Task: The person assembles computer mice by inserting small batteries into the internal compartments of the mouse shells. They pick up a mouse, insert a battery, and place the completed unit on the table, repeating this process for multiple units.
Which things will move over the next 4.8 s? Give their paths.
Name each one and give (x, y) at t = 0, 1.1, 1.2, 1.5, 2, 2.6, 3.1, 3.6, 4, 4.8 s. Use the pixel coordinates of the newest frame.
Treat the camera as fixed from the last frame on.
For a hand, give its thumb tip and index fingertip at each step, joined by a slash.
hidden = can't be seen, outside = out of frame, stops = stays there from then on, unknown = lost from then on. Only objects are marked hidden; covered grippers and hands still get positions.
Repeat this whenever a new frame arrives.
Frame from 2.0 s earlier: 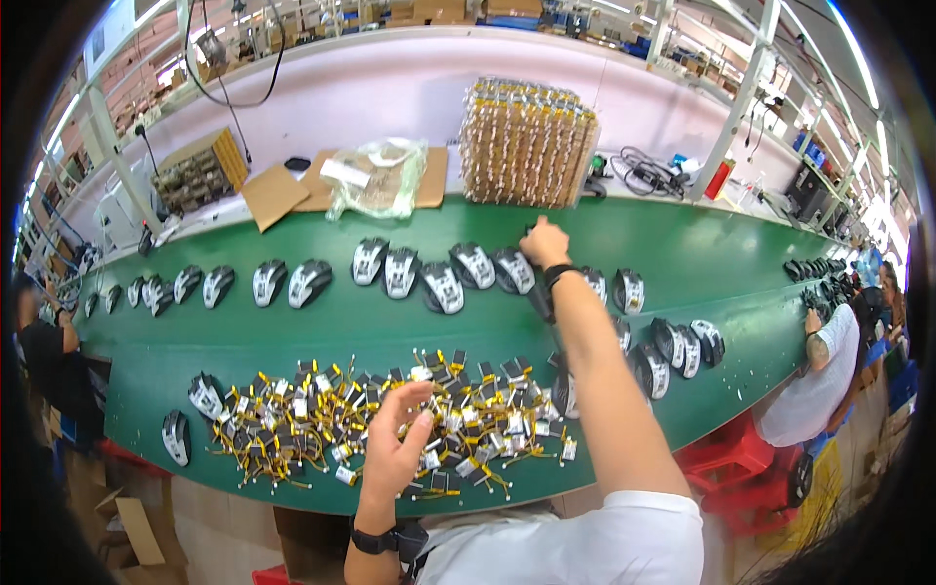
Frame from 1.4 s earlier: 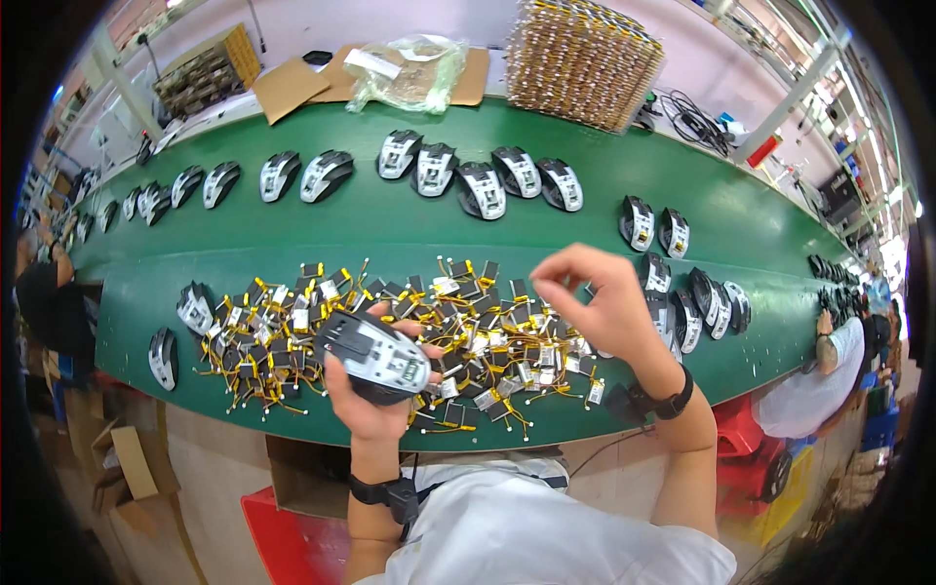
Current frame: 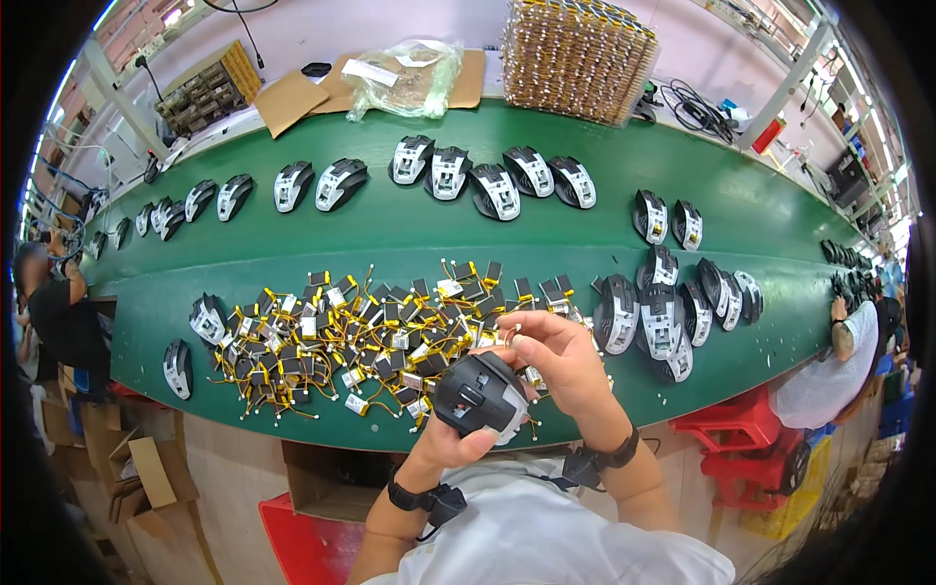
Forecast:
black and white mouse shell: (480, 396) (420, 383) (421, 382) (421, 382) (427, 381) (427, 374) (413, 351) (430, 351) stops
small wired battery with yellow tape: (532, 376) (524, 386) (524, 384) (521, 385) (518, 382) (520, 379) (521, 376) (525, 350) (511, 355) (492, 367)
left hand: (496, 434)/(509, 355) (411, 434)/(435, 315) (413, 433)/(434, 313) (420, 433)/(434, 313) (428, 433)/(445, 317) (418, 416)/(447, 316) (384, 362)/(428, 301) (394, 353)/(449, 303) (387, 347)/(446, 299) (393, 355)/(443, 301)
right hand: (516, 340)/(501, 314) (484, 397)/(494, 399) (484, 392)/(493, 395) (485, 396)/(491, 395) (480, 395)/(492, 397) (478, 391)/(474, 396) (505, 398)/(500, 359) (521, 365)/(505, 354) (512, 366)/(503, 344) (478, 374)/(490, 361)

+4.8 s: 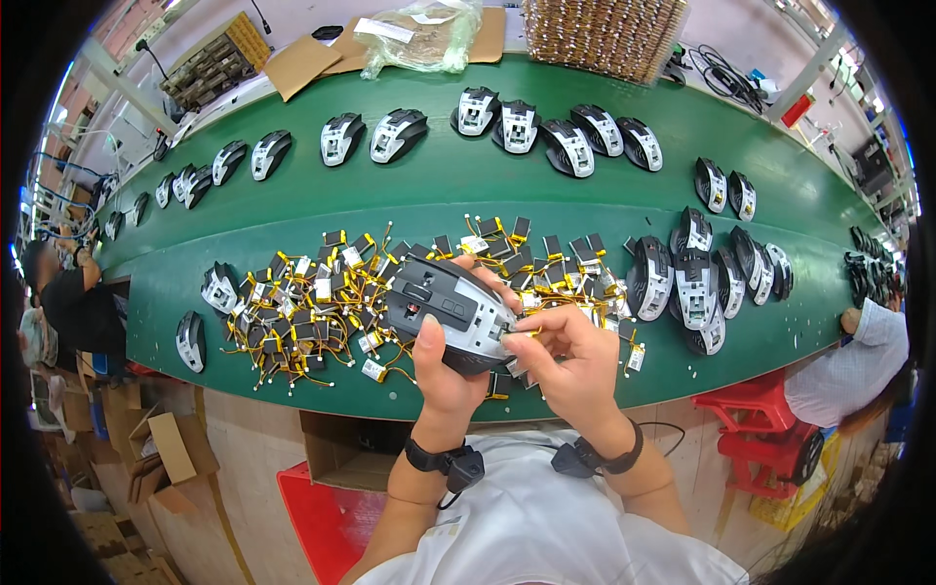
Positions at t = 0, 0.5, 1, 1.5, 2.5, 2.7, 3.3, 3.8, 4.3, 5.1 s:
black and white mouse shell: (449, 314) (453, 318) (471, 320) (470, 309) (484, 313) (473, 306) (478, 314) (474, 319) (480, 321) (556, 269)
small wired battery with yellow tape: (524, 333) (513, 336) (519, 346) (502, 335) (512, 336) (494, 324) (503, 335) (495, 332) (500, 344) hidden
left hand: (414, 320)/(470, 260) (423, 329)/(468, 261) (459, 346)/(494, 266) (417, 295)/(493, 265) (430, 292)/(503, 270) (415, 285)/(493, 266) (428, 295)/(502, 273) (412, 295)/(494, 272) (424, 296)/(500, 276) (536, 301)/(567, 269)
right hand: (508, 341)/(521, 326) (524, 338)/(530, 342) (537, 338)/(539, 349) (516, 365)/(515, 344) (530, 361)/(524, 342) (529, 374)/(515, 346) (529, 375)/(516, 351) (530, 388)/(510, 367) (542, 374)/(535, 328) (552, 338)/(556, 233)

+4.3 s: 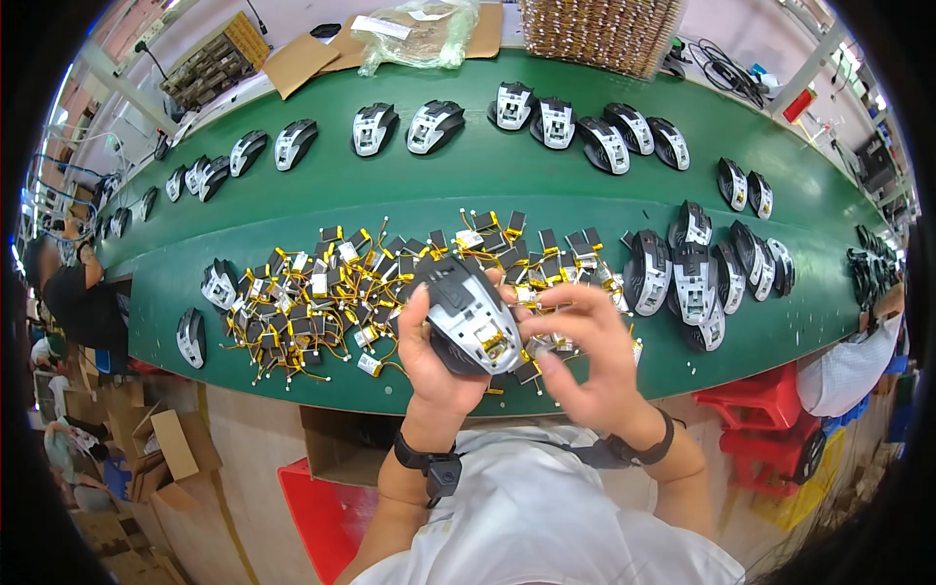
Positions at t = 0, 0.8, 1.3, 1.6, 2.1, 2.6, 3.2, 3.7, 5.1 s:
black and white mouse shell: (468, 314) (556, 257) (710, 173) stops
black and white mouse shell: (668, 143) (668, 143) (668, 143) (683, 145) (385, 303) (368, 321) (415, 318) (434, 322) (416, 333)
left hand: (414, 290)/(491, 270) (524, 295)/(559, 262) (478, 321)/(486, 270) (420, 321)/(434, 276) (325, 300)/(391, 247) (312, 316)/(375, 265) (355, 293)/(434, 259) (371, 291)/(453, 268) (411, 276)/(464, 274)
right hand: (532, 369)/(524, 322) (542, 332)/(545, 225) (697, 158)/(707, 146) (674, 146)/(673, 124) (441, 295)/(424, 240) (472, 270)/(475, 269) (477, 353)/(471, 339) (505, 358)/(493, 344) (516, 347)/(496, 340)

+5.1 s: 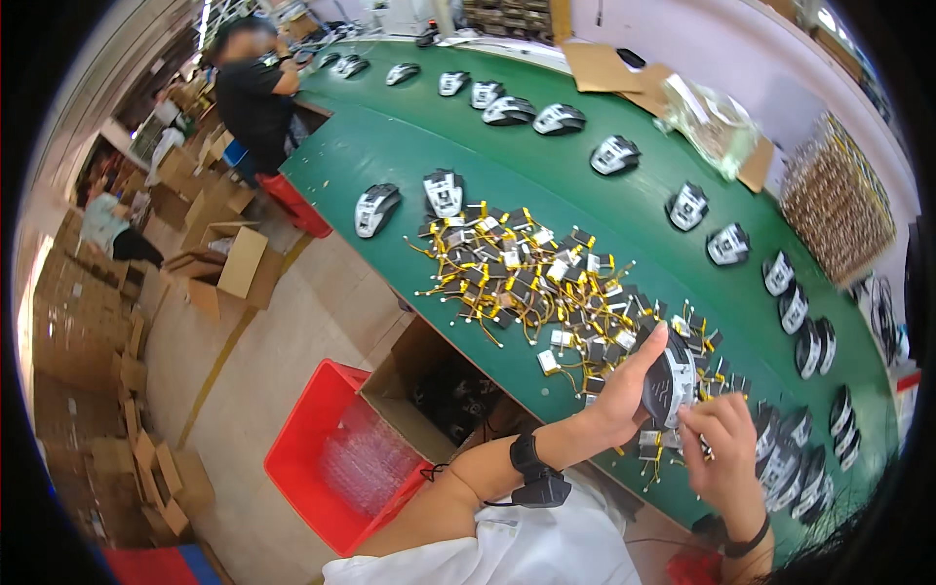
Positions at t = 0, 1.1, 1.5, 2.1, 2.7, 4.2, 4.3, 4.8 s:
black and white mouse shell: (667, 376) (651, 359) (656, 366) (652, 352) (667, 359) (660, 360) (660, 361) (662, 376)
small wired battery with yellow tape: hidden hidden hidden (679, 439) (686, 418) (682, 407) stops
left hand: (656, 328)/(687, 355) (635, 345)/(677, 312) (647, 354)/(684, 318) (639, 340)/(680, 305) (656, 353)/(688, 304) (645, 336)/(689, 313) (649, 350)/(686, 312) (655, 391)/(683, 315)
right hand: (686, 431)/(687, 417) (672, 410)/(651, 422) (669, 412)/(650, 421) (689, 430)/(668, 424) (696, 417)/(670, 410) (689, 412)/(690, 403) (688, 411)/(689, 408) (693, 414)/(693, 419)

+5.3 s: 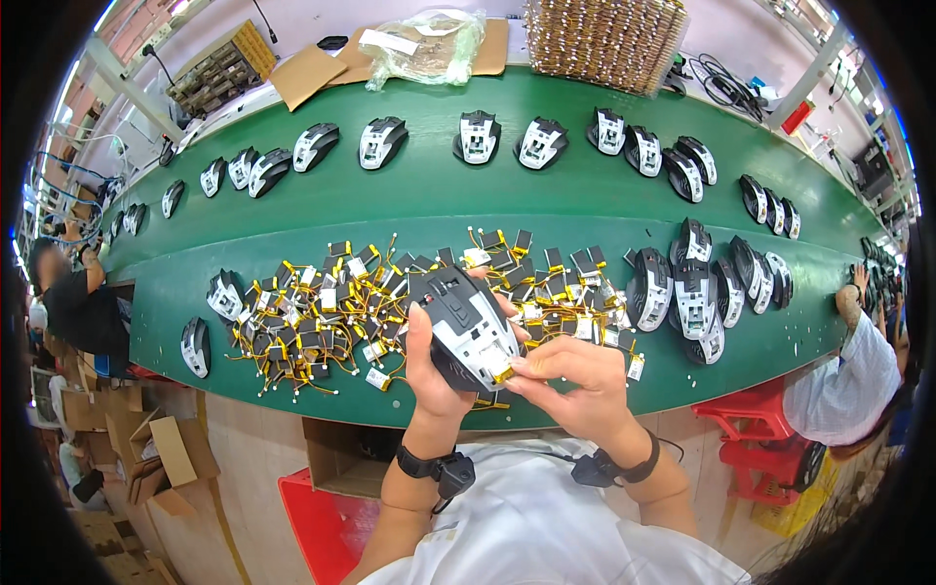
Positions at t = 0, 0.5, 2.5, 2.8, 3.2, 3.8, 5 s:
black and white mouse shell: (467, 329) (488, 336) (478, 309) (508, 323) (502, 321) (460, 301) (533, 294)
small wired battery with yellow tape: (496, 364) (507, 368) (507, 330) (532, 345) (524, 342) (479, 317) (550, 318)
left hand: (397, 306)/(482, 271) (440, 303)/(510, 285) (420, 289)/(497, 259) (449, 291)/(517, 269) (455, 288)/(514, 263) (412, 274)/(468, 247) (493, 247)/(550, 247)
right hand: (511, 383)/(516, 365) (516, 368)/(530, 356) (542, 378)/(522, 348) (555, 381)/(546, 361) (543, 369)/(547, 361) (505, 382)/(508, 339) (579, 379)/(583, 351)

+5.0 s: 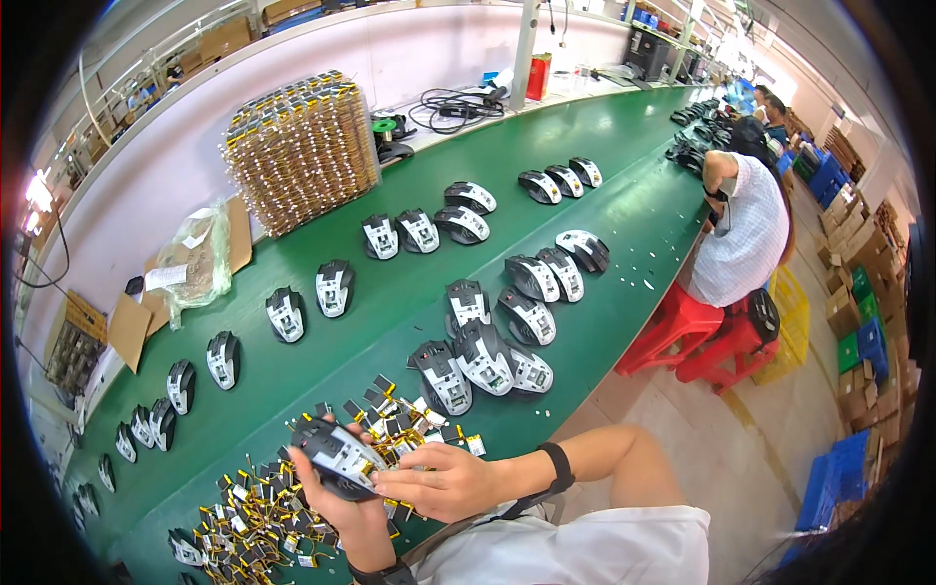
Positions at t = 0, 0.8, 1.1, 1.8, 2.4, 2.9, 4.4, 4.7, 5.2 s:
black and white mouse shell: (339, 458) (407, 234) (530, 192) stops
black and white mouse shell: (333, 288) (333, 288) (333, 288) (364, 242) (384, 238) (375, 251) (362, 384) (346, 397) (346, 397)
black and white mouse shell: (379, 235) (379, 235) (379, 235) (395, 232) (390, 218) (385, 230) (423, 344) (419, 359) (419, 359)
black and white mouse shell: (417, 230) (417, 230) (417, 230) (417, 230) (417, 230) (417, 230) (417, 230) (417, 230) (443, 213)
black and white mouse shell: (461, 224) (461, 224) (461, 224) (465, 214) (473, 209) (615, 236) (404, 328) stops
black and white mouse shell: (469, 197) (469, 197) (469, 197) (473, 195) (476, 190) (626, 220) (488, 290) (488, 290) hidden
left hand: (288, 448)/(327, 418) (409, 429)/(395, 378) (334, 397)/(321, 366) (396, 216)/(372, 204) (413, 236)/(394, 214) (408, 242)/(391, 215) (426, 365)/(431, 324) (412, 331)/(406, 306) (376, 361)/(368, 326)
right hand: (417, 492)/(385, 486) (420, 261)/(418, 206) (529, 196)/(531, 177) (473, 217)/(465, 191) (477, 221)/(472, 176) (624, 253)/(628, 211) (567, 307)/(571, 283) (454, 222)/(464, 192) (442, 214)/(435, 193)

